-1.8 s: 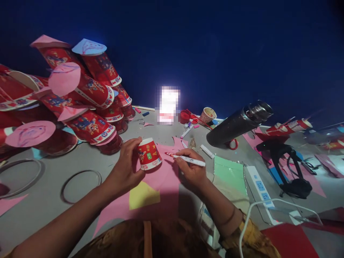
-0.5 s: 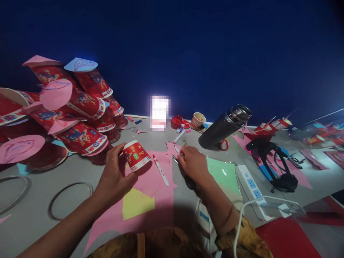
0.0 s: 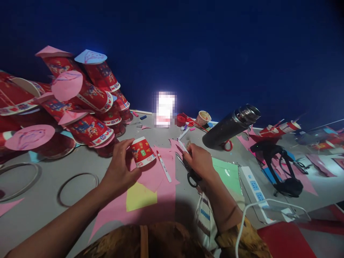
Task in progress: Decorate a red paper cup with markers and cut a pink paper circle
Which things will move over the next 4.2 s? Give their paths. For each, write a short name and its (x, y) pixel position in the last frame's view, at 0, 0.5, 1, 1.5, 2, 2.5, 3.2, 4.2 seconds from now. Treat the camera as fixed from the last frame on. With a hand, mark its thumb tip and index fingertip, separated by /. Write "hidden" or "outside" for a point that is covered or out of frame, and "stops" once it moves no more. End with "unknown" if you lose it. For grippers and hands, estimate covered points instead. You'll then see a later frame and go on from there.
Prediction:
red patterned paper cup: (143, 153) (143, 153) (142, 152) (143, 154) (147, 158) (147, 159) stops
white marker with blue end: (183, 148) (180, 147) (183, 148) (183, 151) (179, 166) (175, 168) (175, 168) (174, 172)
left hand: (137, 166)/(135, 141) (137, 166)/(135, 141) (145, 165)/(136, 141) (147, 165)/(136, 142) (143, 170)/(141, 146) (144, 169)/(142, 147) (142, 170)/(143, 147) (144, 171)/(144, 147)
right hand: (186, 153)/(187, 153) (181, 150)/(180, 145) (186, 154)/(182, 147) (188, 147)/(183, 150) (171, 166)/(171, 167) (169, 167)/(167, 170) (169, 167)/(167, 170) (167, 171)/(165, 174)

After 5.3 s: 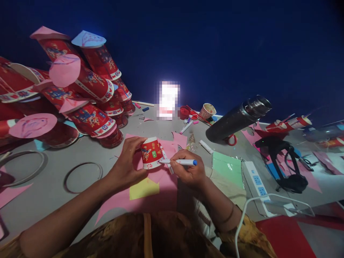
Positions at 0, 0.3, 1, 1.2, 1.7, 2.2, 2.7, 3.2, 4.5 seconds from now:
white marker with blue end: (178, 161) (179, 161) (180, 159) (182, 159) (182, 158) (182, 159) (184, 157) (179, 161) (173, 169)
left hand: (147, 163)/(148, 140) (146, 163)/(147, 140) (146, 163)/(146, 139) (147, 163)/(147, 139) (146, 163)/(146, 139) (145, 163)/(146, 139) (146, 162)/(147, 139) (148, 163)/(149, 139) (153, 168)/(150, 141)
right hand: (172, 160)/(170, 164) (172, 159)/(171, 162) (174, 158)/(173, 161) (175, 158)/(174, 161) (176, 157)/(175, 161) (175, 158)/(174, 161) (177, 156)/(177, 160) (172, 161)/(172, 165) (164, 169)/(163, 174)

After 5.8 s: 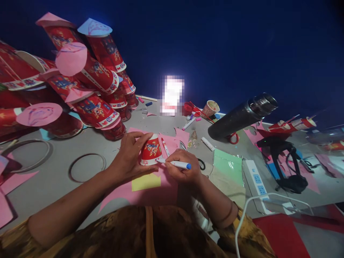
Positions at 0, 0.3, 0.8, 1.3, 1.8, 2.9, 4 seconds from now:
white marker with blue end: (174, 163) (176, 162) (178, 160) (180, 158) (180, 158) (178, 158) (176, 163)
right hand: (167, 161)/(165, 165) (169, 159)/(167, 164) (172, 157)/(170, 162) (172, 157)/(170, 161) (172, 157)/(171, 160) (171, 158)/(170, 162) (167, 161)/(166, 165)

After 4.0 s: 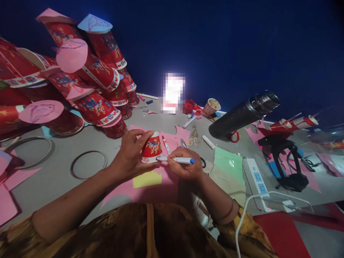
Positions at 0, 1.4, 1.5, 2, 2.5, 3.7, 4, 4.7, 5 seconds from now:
white marker with blue end: (176, 160) (176, 157) (176, 157) (180, 153) (178, 158) (175, 160) (173, 162) stops
left hand: (159, 161)/(155, 131) (158, 160)/(157, 133) (156, 159)/(156, 132) (149, 153)/(155, 129) (153, 155)/(154, 129) stops
right hand: (168, 158)/(167, 162) (168, 158)/(167, 161) (169, 157)/(168, 160) (172, 152)/(172, 156) (169, 158)/(168, 159) (166, 158)/(165, 161) (165, 160)/(163, 164) (163, 161)/(162, 164) (162, 162)/(162, 164)

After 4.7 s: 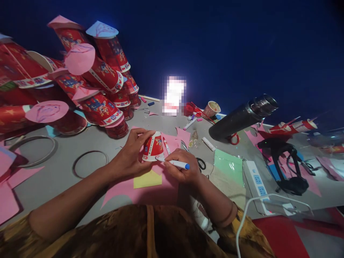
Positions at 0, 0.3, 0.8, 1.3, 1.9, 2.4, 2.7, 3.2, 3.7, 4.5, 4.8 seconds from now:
white marker with blue end: (174, 163) (174, 164) (173, 162) (176, 161) (177, 159) (179, 158) (179, 158) (180, 158) (178, 159) (181, 158) (182, 156)
right hand: (164, 161)/(163, 164) (163, 163)/(163, 164) (164, 161)/(163, 163) (167, 160)/(166, 161) (168, 159)/(166, 160) (171, 156)/(169, 158) (170, 157)/(168, 159) (172, 156)/(170, 160) (171, 157)/(169, 161) (173, 156)/(171, 158) (174, 155)/(172, 156)

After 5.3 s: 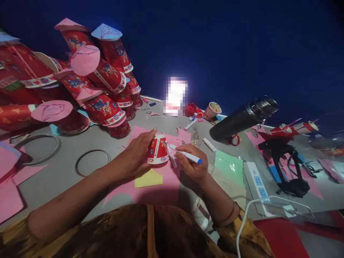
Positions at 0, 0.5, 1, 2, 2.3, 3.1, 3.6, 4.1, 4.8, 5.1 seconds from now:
white marker with blue end: (185, 153) (180, 161) (175, 163) (176, 163) (174, 164) (173, 164) (174, 163) (176, 161) stops
left hand: (152, 159)/(158, 131) (157, 159)/(157, 130) (156, 159)/(157, 133) (156, 158)/(157, 133) (155, 158)/(157, 133) (155, 158)/(158, 133) (156, 157)/(158, 133) (158, 158)/(157, 133) stops
right hand: (178, 153)/(174, 152) (171, 160)/(170, 161) (165, 163)/(164, 164) (167, 161)/(166, 164) (164, 164)/(163, 166) (164, 163)/(163, 165) (165, 162)/(164, 163) (168, 160)/(166, 162) (170, 158)/(169, 160) (170, 158)/(169, 161)

